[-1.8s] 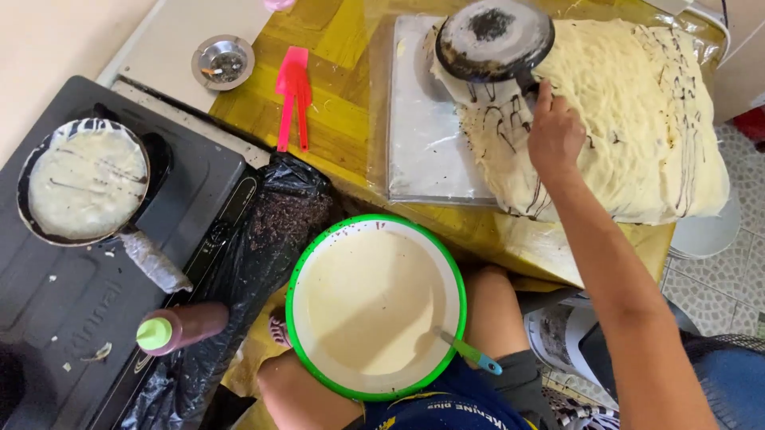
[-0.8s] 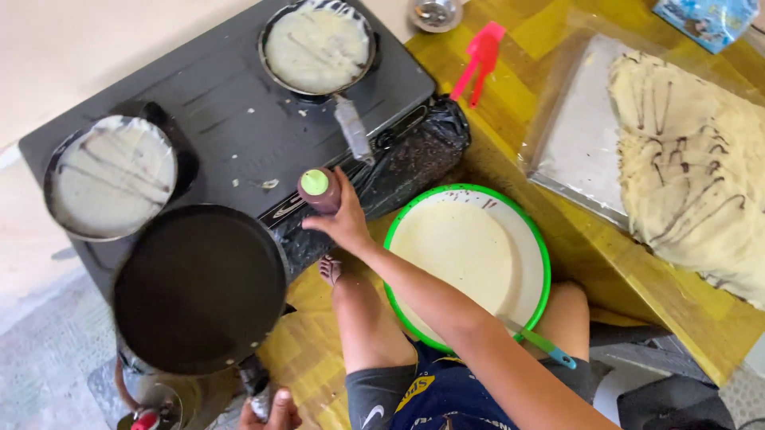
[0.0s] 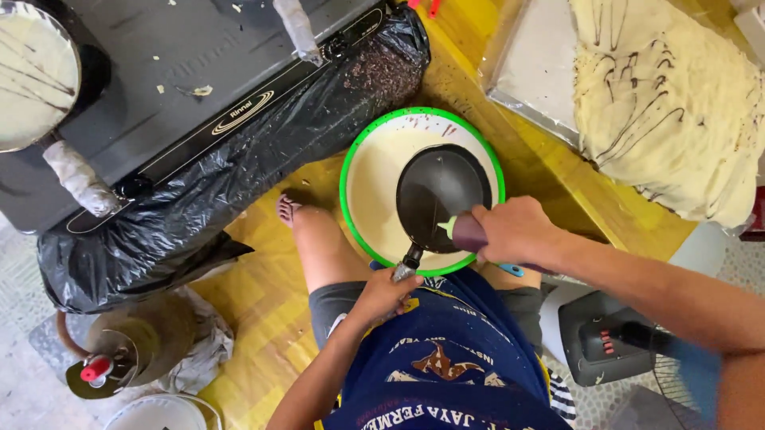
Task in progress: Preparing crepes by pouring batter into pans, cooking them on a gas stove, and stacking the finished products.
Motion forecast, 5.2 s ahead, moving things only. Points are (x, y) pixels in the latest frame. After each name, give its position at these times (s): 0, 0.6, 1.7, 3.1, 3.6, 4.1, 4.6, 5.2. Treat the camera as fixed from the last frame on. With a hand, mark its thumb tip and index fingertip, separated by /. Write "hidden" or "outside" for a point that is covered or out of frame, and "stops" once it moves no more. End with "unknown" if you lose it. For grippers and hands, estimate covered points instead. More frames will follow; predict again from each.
small black frying pan with wrapped handle: (442, 197) (334, 167) (402, 180) (404, 152) (454, 181) (476, 185) (499, 189) (436, 175)
chocolate sauce squeeze bottle with green cap: (484, 235) (445, 164) (264, 122) stops
ladle with green handle: (504, 266) (504, 266) (489, 227) (487, 164) (506, 185) (537, 186) (531, 183) (504, 223)
left hand: (419, 278)/(410, 284) (341, 277)/(336, 288) (374, 256)/(348, 269) (391, 242)/(395, 255) (420, 224)/(412, 247) (427, 256)/(412, 264) (443, 274)/(434, 286) (378, 244)/(353, 249)
right hand: (479, 248)/(484, 209) (417, 172)/(440, 124) (514, 241)/(512, 242) (556, 217)/(549, 194) (556, 236)/(557, 211) (571, 242)/(580, 218) (577, 236)/(578, 213) (540, 260)/(548, 255)

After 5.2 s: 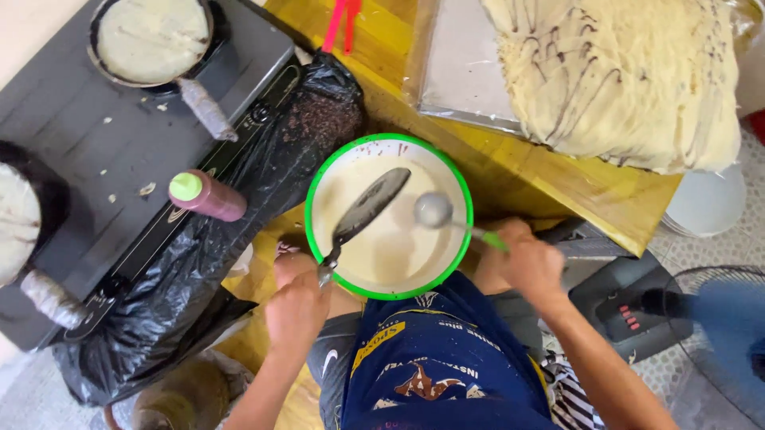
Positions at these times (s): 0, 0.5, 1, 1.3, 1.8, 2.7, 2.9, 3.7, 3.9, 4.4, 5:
small black frying pan with wrapped handle: (372, 204) (383, 212) (343, 211) (325, 145) (146, 24) (165, 53) stops
small black frying pan with wrapped handle: (152, 38) (152, 38) (152, 38) (125, 28) (386, 17) outside outside (86, 295) (127, 330) (333, 235) (357, 215)
chocolate sauce squeeze bottle with green cap: (209, 196) (209, 196) (209, 196) (209, 196) (209, 196) (209, 196) (209, 196) (209, 196) (196, 197) (361, 236) (386, 201)
ladle with green handle: (464, 227) (444, 257) (460, 265) stops
small scrap of cooked crepe: hidden hidden hidden hidden hidden hidden hidden (78, 214) (125, 263) (355, 196) (379, 175)
left hand: (333, 283)/(311, 293) (340, 288)/(322, 291) (355, 292)/(350, 304) (331, 236)/(333, 246) (192, 93)/(218, 106) (307, 262)/(330, 277) (340, 265)/(347, 282) (235, 366)/(233, 366) (234, 401)/(238, 415) (345, 315)/(344, 334) (356, 302)/(359, 307)
right hand: (506, 256)/(514, 249) (479, 277)/(459, 260) (325, 155)/(321, 142) (174, 85)/(171, 96) (452, 114)/(428, 107) (574, 80)/(579, 35) (586, 61)/(587, 7) (239, 232)/(248, 205) (190, 226)/(211, 174) (379, 259)/(367, 220) (403, 226)/(400, 178)

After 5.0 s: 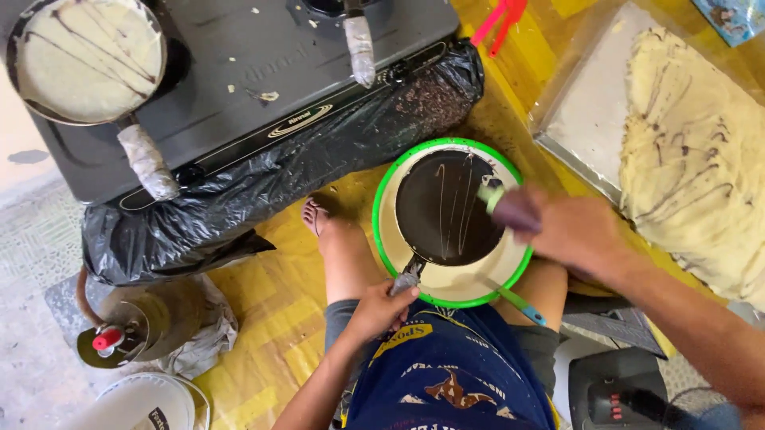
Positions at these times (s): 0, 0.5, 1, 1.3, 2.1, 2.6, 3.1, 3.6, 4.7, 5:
small black frying pan with wrapped handle: (452, 208) (203, 189) (424, 197) (518, 238) (454, 218) (448, 203) (466, 195) (451, 181) (529, 225) (527, 224)
chocolate sauce squeeze bottle with green cap: (516, 210) (315, 134) (322, 134) stops
ladle with green handle: (508, 296) (508, 296) (508, 296) (508, 296) (504, 286) (544, 245) (521, 230) (539, 200) (571, 231) (592, 222)
small scrap of cooked crepe: (488, 180) (226, 117) (483, 160) (668, 378) hidden hidden hidden hidden hidden hidden
left hand: (415, 289)/(406, 294) (275, 309)/(275, 330) (382, 308)/(370, 318) (433, 315)/(422, 317) (411, 296)/(396, 316) (395, 263)/(367, 268) (420, 238)/(406, 257) (408, 248)/(408, 269) (461, 275)/(444, 282) (466, 301)/(458, 308)
right hand: (518, 240)/(527, 194) (305, 162)/(328, 117) (502, 158)/(500, 155) (659, 385)/(662, 388) (525, 300)/(533, 287) (593, 281)/(591, 277) (579, 286)/(577, 261) (595, 265)/(592, 239) (597, 300)/(610, 272) (638, 300)/(638, 269)

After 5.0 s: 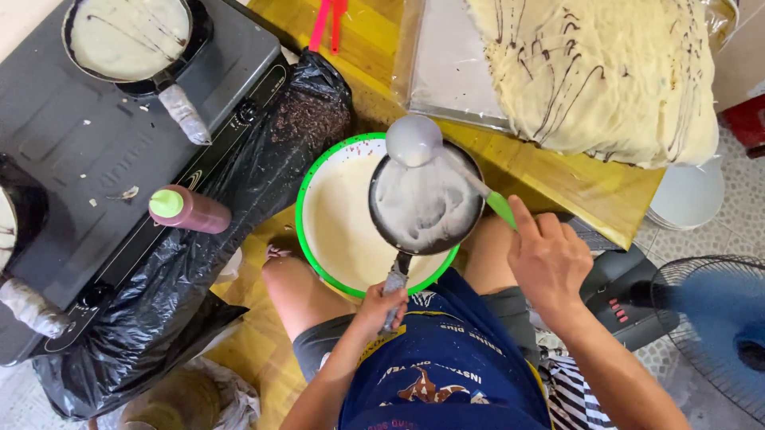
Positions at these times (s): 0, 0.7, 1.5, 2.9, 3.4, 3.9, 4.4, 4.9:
small black frying pan with wrapped handle: (426, 197) (368, 196) (371, 203) outside hidden hidden hidden hidden
small black frying pan with wrapped handle: (6, 233) (6, 233) (6, 233) (448, 90) (534, 14) outside (117, 279) (230, 298)
chocolate sauce squeeze bottle with green cap: (191, 210) (191, 210) (191, 210) (191, 210) (191, 210) (191, 210) (223, 204) (255, 198)
ladle with green handle: (464, 174) (448, 239) hidden (461, 263) stops
left hand: (408, 290)/(405, 300) (318, 277)/(303, 281) (375, 282)/(375, 298) (44, 274)/(56, 270) unknown
right hand: (528, 228)/(512, 202) (492, 262)/(493, 253) (412, 261)/(407, 242) (492, 181)/(490, 184) (571, 88)/(579, 50) (571, 51)/(582, 8) (245, 261)/(249, 270) (237, 216)/(243, 170)

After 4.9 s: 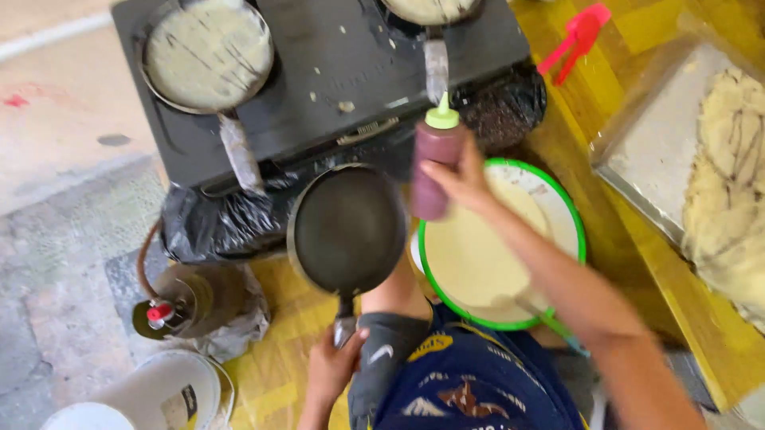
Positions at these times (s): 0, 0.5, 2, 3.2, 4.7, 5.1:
small black frying pan with wrapped handle: (348, 228) (517, 261) (406, 211) (507, 206) (586, 252) (548, 231)
chocolate sauce squeeze bottle with green cap: (438, 161) (560, 263) (379, 139) stops
ladle with green handle: (544, 318) (544, 318) hidden (568, 247) (626, 256) (631, 263)
left hand: (364, 329)/(356, 344) (478, 324)/(457, 318) (395, 315)/(386, 321) (460, 255)/(444, 267) (513, 300)/(492, 303) (487, 286)/(467, 287)
right hand: (422, 168)/(446, 133) (557, 290)/(569, 261) (492, 277)/(497, 260) (621, 305)/(617, 283) (649, 322)/(664, 301) (659, 334)/(673, 312)

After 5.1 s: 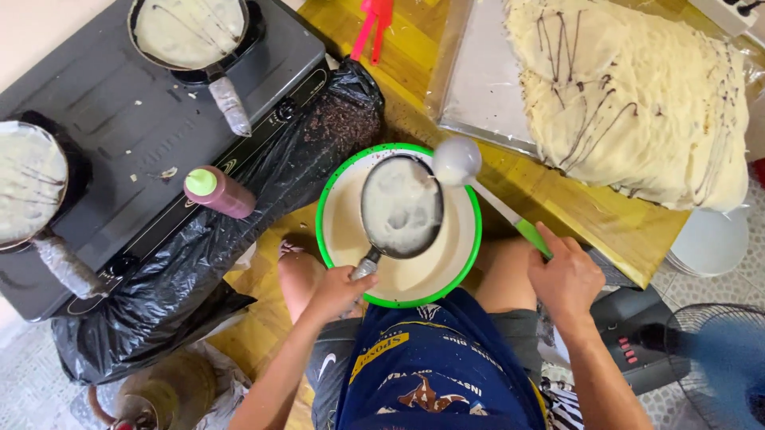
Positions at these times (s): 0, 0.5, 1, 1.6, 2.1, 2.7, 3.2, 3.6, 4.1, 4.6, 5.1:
small black frying pan with wrapped handle: (189, 26) (189, 26) (189, 26) (171, 16) (387, 14) (608, 20) (586, 34) (594, 27) (325, 79) (58, 330) (365, 234)
small black frying pan with wrapped handle: (402, 207) (405, 218) (387, 213) (349, 170) (190, 28) (185, 24) (191, 31) stops
chocolate sauce squeeze bottle with green cap: (221, 192) (221, 192) (221, 192) (221, 192) (221, 192) (221, 192) (221, 192) (221, 192) (221, 192) (213, 193) (445, 261)
ladle with green handle: (493, 199) (458, 264) (453, 270) (464, 273) (473, 275) stops
left hand: (378, 278)/(367, 286) (343, 279)/(326, 286) (340, 275)/(333, 279) (351, 256)/(350, 274) (230, 87)/(251, 102) (194, 91)/(229, 104) (275, 137)/(234, 127) (306, 171)/(279, 154) (405, 223)/(387, 192) (211, 396)/(209, 408) (363, 316)/(358, 325)
right hand: (536, 252)/(539, 227) (490, 284)/(482, 283) (455, 281)/(457, 270) (212, 85)/(211, 101) (458, 118)/(434, 114) (609, 140)/(633, 101) (635, 120)/(636, 77) (634, 129)/(644, 79) (422, 183)/(409, 206) (204, 220)/(225, 171) (413, 279)/(420, 236)

